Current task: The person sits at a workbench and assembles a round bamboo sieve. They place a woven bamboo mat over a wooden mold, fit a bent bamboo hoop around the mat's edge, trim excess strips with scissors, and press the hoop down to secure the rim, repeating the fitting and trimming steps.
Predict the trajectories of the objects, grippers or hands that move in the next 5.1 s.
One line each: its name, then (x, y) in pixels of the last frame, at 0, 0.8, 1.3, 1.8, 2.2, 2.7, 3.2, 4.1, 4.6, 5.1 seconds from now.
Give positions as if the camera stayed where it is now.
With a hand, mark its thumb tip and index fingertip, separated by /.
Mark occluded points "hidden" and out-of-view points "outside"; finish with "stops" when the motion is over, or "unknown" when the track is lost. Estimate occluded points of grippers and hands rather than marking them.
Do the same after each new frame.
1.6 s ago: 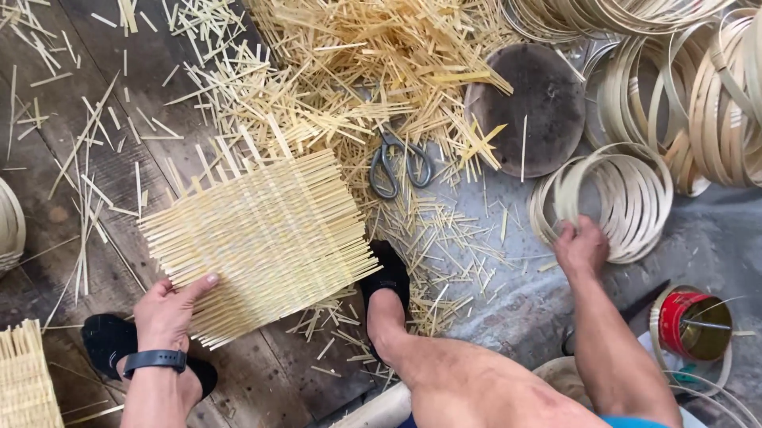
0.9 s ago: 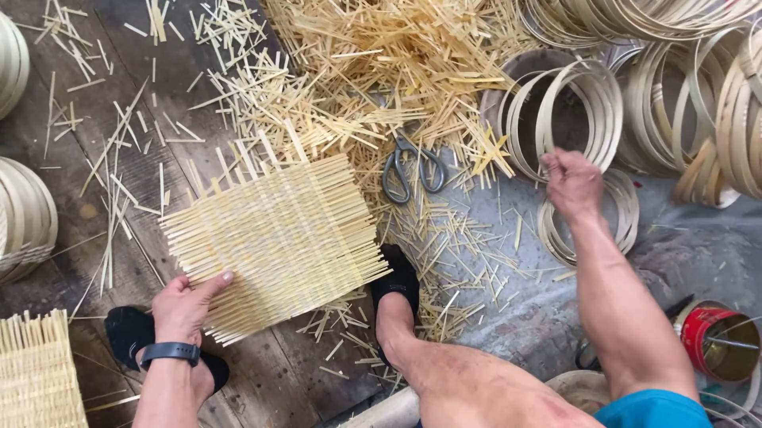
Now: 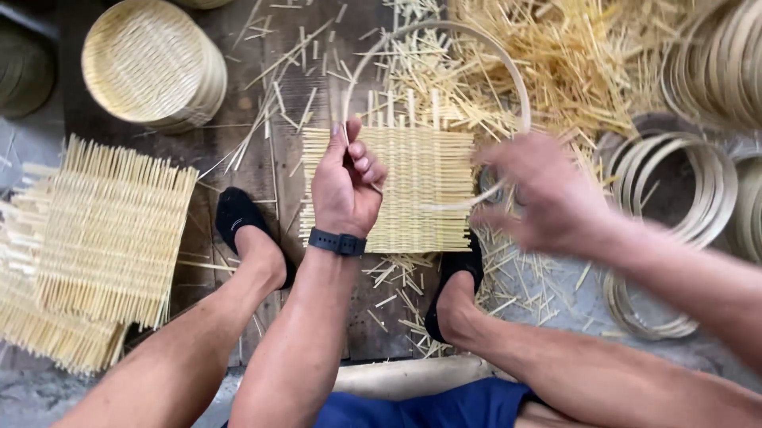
woven bamboo mat: (393, 188) (393, 188) (393, 188) (393, 188) (393, 188) (393, 188) (393, 188) (409, 178) (404, 176) (403, 173)
bent bamboo hoop: (436, 115) (455, 260) (397, 190) (390, 163) (383, 195) (402, 191) (398, 193) (411, 192) (403, 190) (402, 201)
left hand: (335, 127)/(359, 126) (369, 141)/(385, 201) (307, 128)/(321, 150) (314, 137)/(325, 155) (327, 191)/(327, 184) (333, 189)/(335, 188) (344, 194)/(341, 188) (404, 145)/(403, 137) (390, 143)/(393, 137) (388, 146)/(387, 150)
right hand: (484, 190)/(492, 143) (395, 183)/(394, 177) (483, 132)/(457, 147) (465, 154)/(452, 163) (442, 191)/(447, 183) (448, 191)/(456, 185) (449, 186)/(453, 183) (379, 252)/(375, 202) (381, 245)/(398, 193) (383, 229)/(381, 186)

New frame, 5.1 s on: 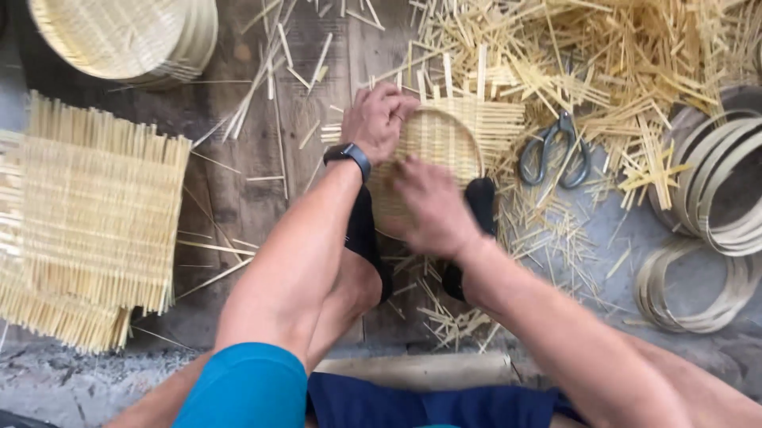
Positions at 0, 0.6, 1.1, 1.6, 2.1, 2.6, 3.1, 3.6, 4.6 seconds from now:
woven bamboo mat: (431, 155) (426, 170) (426, 145) (445, 163) (449, 177) (451, 173) (445, 173) (448, 168) (446, 166)
round wooden mold: hidden hidden (413, 136) (424, 152) (434, 170) (436, 166) (429, 167) (433, 168) (432, 173)
metal scissors: (558, 143) (558, 143) (558, 143) (572, 172) (528, 181) (515, 162) (516, 147) (525, 149) (512, 144)
left hand: (413, 100)/(412, 103) (420, 115)/(413, 98) (382, 195)/(403, 175) (432, 175)/(427, 115) (433, 197)/(437, 134) (431, 196)/(450, 133) (414, 195)/(450, 145) (468, 206)/(450, 146) (436, 195)/(430, 128)
right hand: (398, 212)/(400, 159) (524, 75)/(504, 79) (555, 173)/(561, 168) (538, 205)/(536, 197) (512, 202)/(542, 184) (521, 188)/(538, 175) (512, 155)/(537, 158) (525, 160)/(544, 159) (515, 149)/(532, 148)

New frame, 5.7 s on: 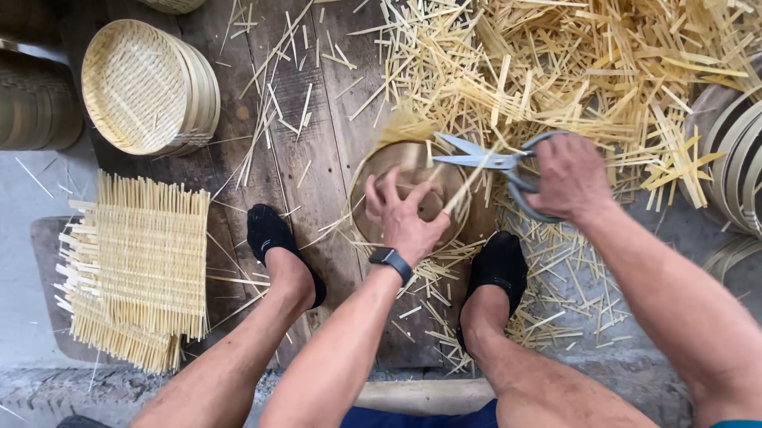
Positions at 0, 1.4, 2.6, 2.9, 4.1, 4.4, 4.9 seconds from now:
woven bamboo mat: (410, 196) (424, 207) (419, 218) (419, 211) (418, 217) (380, 238) outside
bent bamboo hoop: (410, 199) (424, 207) (419, 218) (419, 211) (420, 219) (380, 238) outside
round wooden mold: (410, 197) (424, 207) (421, 215) (422, 207) (433, 222) (471, 251) (476, 242)
metal scissors: (506, 163) (561, 145) (580, 153) stops
left hand: (445, 220)/(438, 194) (439, 194)/(401, 179) (366, 218)/(363, 219) (371, 221)/(372, 223) (384, 224)/(395, 205) (323, 229)/(322, 223) (394, 150)/(387, 149)
right hand: (514, 178)/(548, 158) (548, 181)/(587, 167) (471, 216)/(478, 207) (473, 214)/(475, 208) (447, 230)/(435, 222) (501, 248)/(476, 202) (507, 244)/(494, 191)

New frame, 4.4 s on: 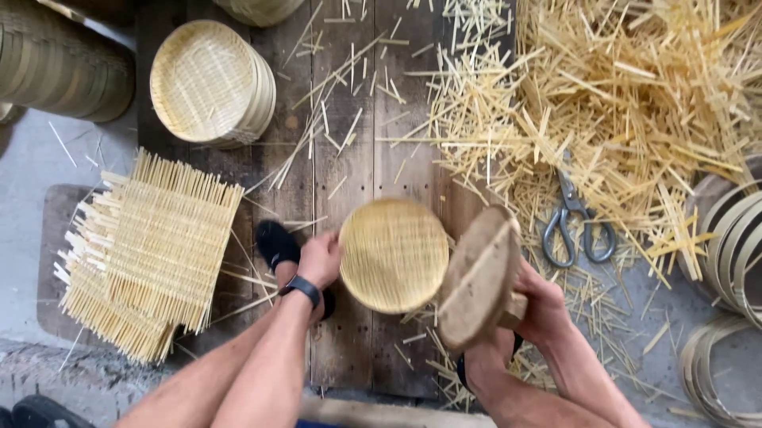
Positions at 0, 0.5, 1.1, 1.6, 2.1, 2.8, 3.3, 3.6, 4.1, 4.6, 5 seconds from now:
woven bamboo mat: (394, 254) outside hidden hidden hidden hidden hidden hidden hidden hidden hidden
bent bamboo hoop: (394, 254) outside hidden hidden hidden hidden hidden hidden hidden hidden hidden
round wooden mold: (480, 279) (485, 273) (439, 210) (446, 208) hidden hidden hidden hidden hidden hidden hidden
woven bamboo mat: (173, 241) (173, 241) (173, 241) (42, 173) (446, 225) (446, 217) (446, 206) stops
bent bamboo hoop: hidden hidden hidden hidden hidden hidden outside outside outside (506, 349) (494, 373)
left hand: (339, 238)/(337, 233) (423, 178)/(414, 177) (252, 225)/(219, 205) (71, 225)/(67, 220) (433, 294)/(444, 267) (397, 229)/(361, 182) (433, 270)/(463, 219) (432, 268)/(461, 215) (520, 239)/(514, 189) (441, 235)/(481, 252) (419, 201)/(431, 272)
right hand: (512, 278)/(489, 237) (517, 276)/(507, 230) (483, 238)/(474, 233) (506, 239)/(499, 236) (502, 233)/(504, 220) (492, 230)/(503, 219) outside outside outside (469, 288)/(481, 265) (447, 270)/(464, 282)

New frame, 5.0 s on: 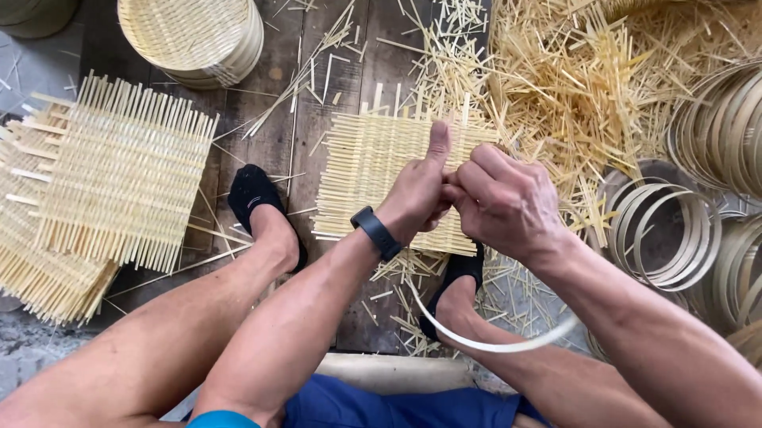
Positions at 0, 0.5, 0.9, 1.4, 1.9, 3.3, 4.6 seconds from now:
woven bamboo mat: (402, 178) (402, 178) (402, 178) (402, 178) (402, 178) (421, 172) (410, 200)
bent bamboo hoop: (494, 267) (439, 188) (421, 157) (405, 182) (407, 180) (417, 182) (409, 202)
left hand: (438, 127)/(437, 194) (371, 112)/(383, 129) (349, 117)/(360, 124) (353, 175)/(347, 168) (353, 176)/(347, 170) (417, 135)/(418, 129) (416, 153)/(408, 143)
right hand: (458, 187)/(476, 193) (530, 139)/(506, 159) (477, 168)/(480, 162) (459, 181)/(465, 172) (460, 178)/(464, 171) (390, 228)/(386, 190) (462, 133)/(449, 144)

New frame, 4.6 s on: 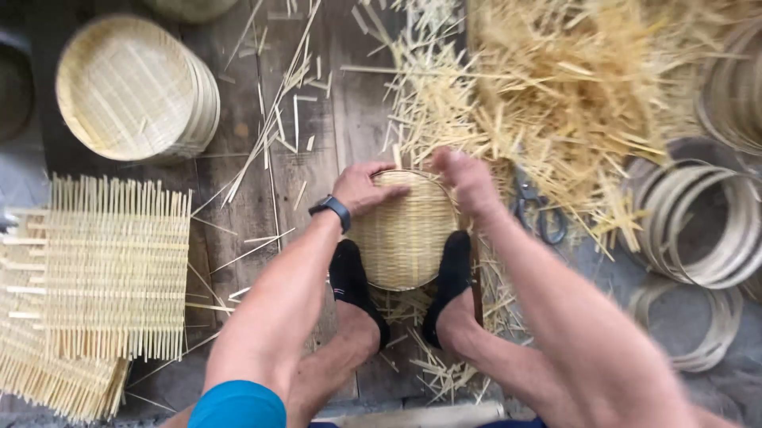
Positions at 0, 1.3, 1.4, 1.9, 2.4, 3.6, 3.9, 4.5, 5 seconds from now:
round wooden mold: hidden (410, 207) (409, 208) (410, 209) (416, 217) (412, 216) (406, 211) (408, 216) (404, 221)
metal scissors: (532, 204) (517, 260) (503, 241) (483, 201) (466, 194) (465, 192) (467, 198) (459, 194) (458, 195)
woven bamboo mat: (402, 228) (413, 212) (413, 213) (411, 215) (417, 220) (412, 213) (410, 205) (413, 212) (409, 220)
left hand: (402, 173)/(392, 160) (410, 236)/(425, 185) (426, 242)/(422, 186) (436, 243)/(429, 211) (431, 257)/(429, 229) (399, 236)/(428, 187) (441, 228)/(416, 181) (431, 248)/(427, 216) (422, 263)/(425, 221)
right hand: (450, 144)/(439, 156) (510, 275)/(527, 267) (500, 257)/(521, 236) (501, 207)/(517, 203) (480, 203)/(507, 193) (484, 201)/(504, 184) (495, 217)/(507, 201) (474, 209)/(494, 187) (489, 198)/(497, 198)

